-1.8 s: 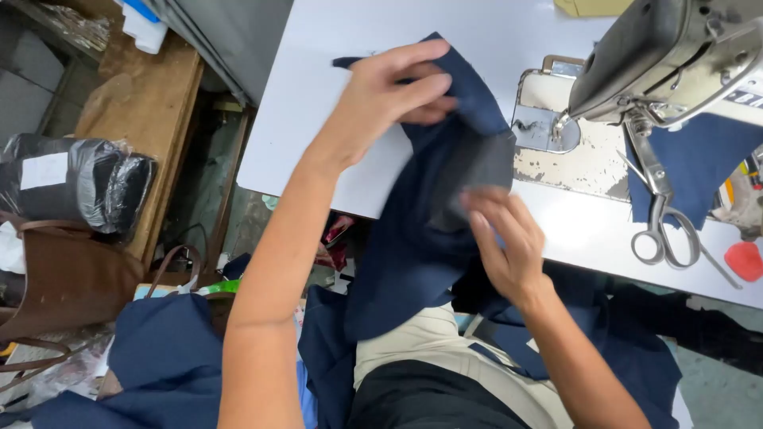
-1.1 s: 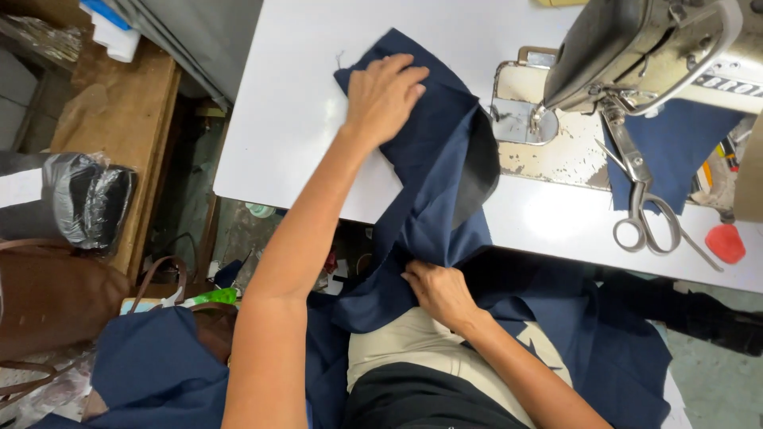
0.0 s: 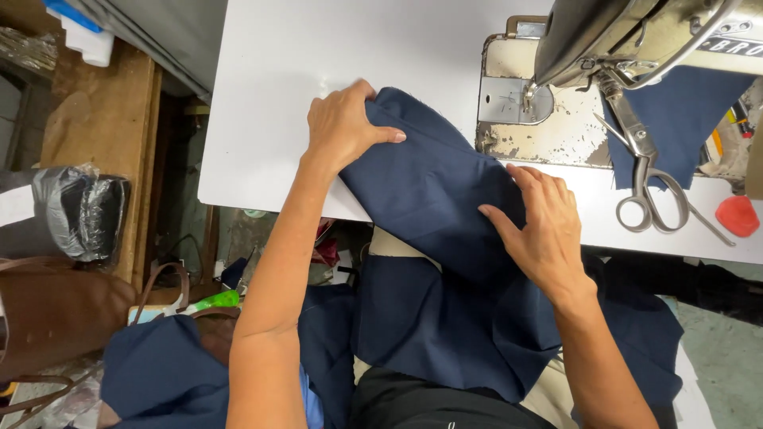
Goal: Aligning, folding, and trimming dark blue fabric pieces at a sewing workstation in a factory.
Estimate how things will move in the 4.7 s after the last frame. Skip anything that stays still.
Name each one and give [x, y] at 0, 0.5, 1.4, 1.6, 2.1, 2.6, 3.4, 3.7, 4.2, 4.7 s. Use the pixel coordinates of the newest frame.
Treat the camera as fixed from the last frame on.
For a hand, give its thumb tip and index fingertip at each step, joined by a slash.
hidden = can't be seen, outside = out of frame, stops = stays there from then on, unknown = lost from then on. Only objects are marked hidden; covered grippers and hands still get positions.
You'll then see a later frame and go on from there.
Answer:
dark blue fabric panel with gray pocket lining: [447, 209] [446, 249] [440, 206] [439, 199] [438, 199] [436, 205] [439, 199] [438, 196] [413, 183] [414, 184]
left hand: [405, 135]/[372, 99] [380, 188]/[399, 210] [460, 158]/[465, 132] [458, 160]/[459, 145] [477, 167]/[474, 166] [467, 160]/[461, 158] [464, 151]/[447, 151] [464, 154]/[450, 151] [375, 119]/[369, 119] [379, 106]/[366, 122]
right hand: [485, 207]/[511, 168] [517, 226]/[504, 220] [513, 186]/[523, 174] [512, 191]/[506, 195] [482, 200]/[512, 156] [494, 195]/[512, 192] [507, 181]/[497, 171] [504, 176]/[495, 165] [491, 180]/[490, 169] [484, 183]/[492, 173]

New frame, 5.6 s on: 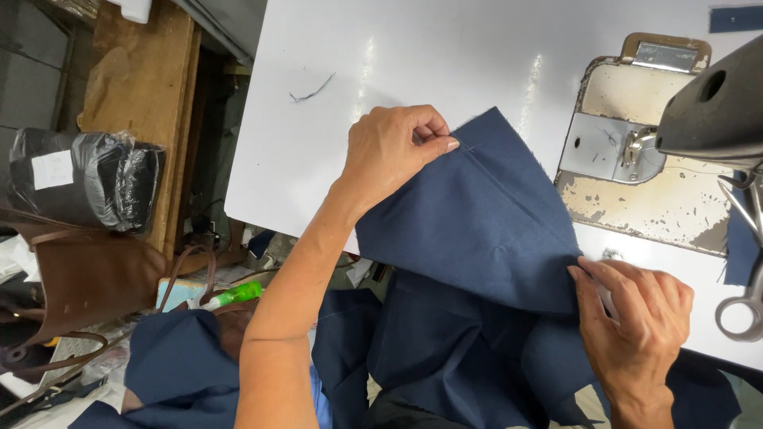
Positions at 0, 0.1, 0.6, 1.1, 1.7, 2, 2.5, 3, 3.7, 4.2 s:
dark blue fabric panel with gray pocket lining: [475, 244] [474, 243] [479, 241] [475, 236] [503, 255] [501, 258] [494, 263] [484, 263] stops
left hand: [454, 141]/[445, 146] [451, 138]/[447, 147] [454, 142]/[448, 145] [462, 142]/[453, 138] [499, 228]/[517, 167] [498, 230]/[524, 178] [496, 232]/[529, 190] stops
right hand: [576, 263]/[584, 264] [580, 263]/[586, 269] [600, 267]/[579, 258] [449, 278]/[500, 208] [535, 316]/[545, 290] [605, 328]/[635, 319] [554, 235]/[571, 234] [549, 240]/[570, 224] [561, 289]/[569, 257] [556, 288]/[565, 251]

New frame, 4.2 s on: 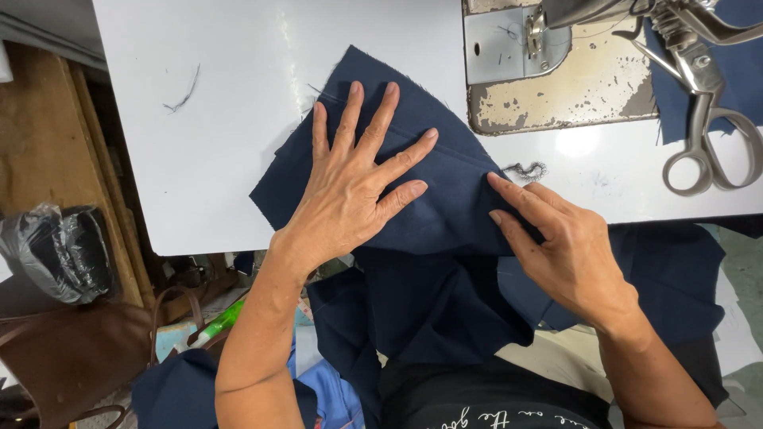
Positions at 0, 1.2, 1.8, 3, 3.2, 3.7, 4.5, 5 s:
dark blue fabric panel with gray pocket lining: [417, 220] [397, 193] [392, 190] [391, 199] [381, 196] [383, 199] [378, 196] [380, 192]
left hand: [422, 185]/[436, 130] [469, 203]/[489, 176] [459, 206]/[499, 180] [387, 156]/[379, 129] [324, 129]/[316, 113] [328, 115]/[313, 108] [321, 109]/[305, 114] [315, 103]/[305, 116]
right hand: [497, 215]/[492, 176] [506, 271]/[491, 261] [519, 211]/[516, 200] [484, 195]/[474, 179] [480, 196]/[473, 179] [482, 197]/[477, 181] stops

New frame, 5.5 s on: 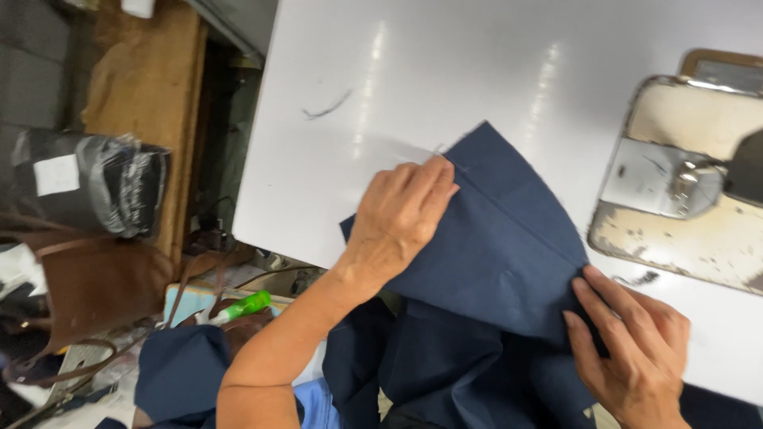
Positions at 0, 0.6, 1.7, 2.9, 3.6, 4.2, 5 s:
dark blue fabric panel with gray pocket lining: [477, 262] [476, 255] [469, 248] [491, 259] [483, 256] [460, 253] [464, 253]
large metal scissors: outside outside outside outside outside [736, 399] [653, 376]
left hand: [449, 172]/[444, 175] [559, 269]/[571, 273] [561, 281]/[592, 274] [556, 260]/[623, 287] [544, 266]/[602, 280] [521, 271]/[573, 287] [529, 271]/[580, 289]
right hand: [570, 304]/[576, 285] [580, 315]/[589, 284] [605, 325]/[659, 330] [560, 390]/[552, 367] outside outside outside

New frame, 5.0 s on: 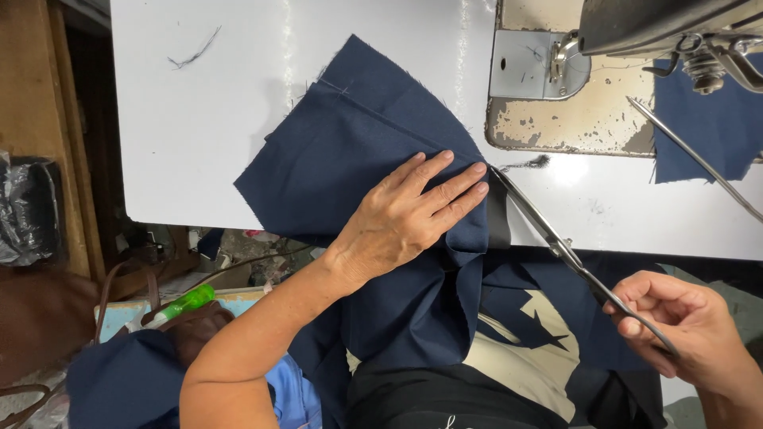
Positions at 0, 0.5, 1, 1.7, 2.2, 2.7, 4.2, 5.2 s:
dark blue fabric panel with gray pocket lining: [376, 179] [378, 179] [376, 198] [373, 200] [373, 201] [371, 201] [368, 202] [366, 209]
large metal scissors: [565, 253] [557, 250] [578, 280] [549, 294] [544, 300] [539, 294] [521, 277] [541, 261]
left hand: [441, 182]/[484, 185] [445, 180]/[487, 185] [437, 184]/[482, 179] [436, 191]/[479, 179] [444, 194]/[477, 179] [450, 192]/[478, 177] [453, 194]/[476, 177] [446, 192]/[477, 178]
right hand: [617, 322]/[611, 311] [605, 321]/[599, 316] [635, 351]/[609, 340] [584, 367]/[572, 353] [570, 373]/[563, 359] [552, 374]/[557, 362] [528, 356]/[534, 347] [545, 340]/[547, 332]

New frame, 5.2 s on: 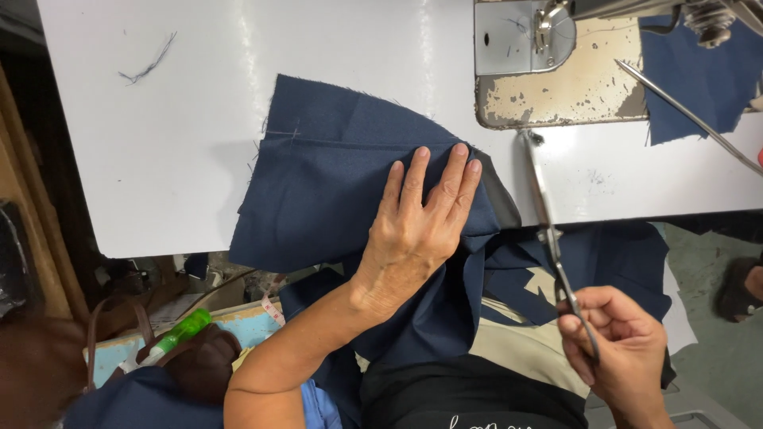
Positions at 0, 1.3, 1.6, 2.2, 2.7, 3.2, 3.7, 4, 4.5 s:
dark blue fabric panel with gray pocket lining: [364, 209] [358, 180] [358, 175] [359, 177] [359, 185] [397, 206] [402, 191] [420, 208] [372, 151]
large metal scissors: [551, 238] [542, 272] [541, 270] [539, 260] [590, 225] [728, 71] [750, 58] stops
left hand: [444, 179]/[478, 162] [420, 156]/[476, 138] [425, 155]/[475, 138] [428, 155]/[477, 137] [423, 152]/[479, 139] [425, 118]/[434, 74] [410, 84]/[411, 42] [394, 135]/[412, 121] [354, 35]/outside
right hand: [562, 317]/[562, 309] [559, 352]/[560, 339] [560, 349]/[558, 337] [553, 340]/[556, 330] [587, 282]/[592, 272] [677, 138]/[703, 124] [538, 245]/[562, 219] [507, 258]/[547, 203] [486, 299]/[496, 297]

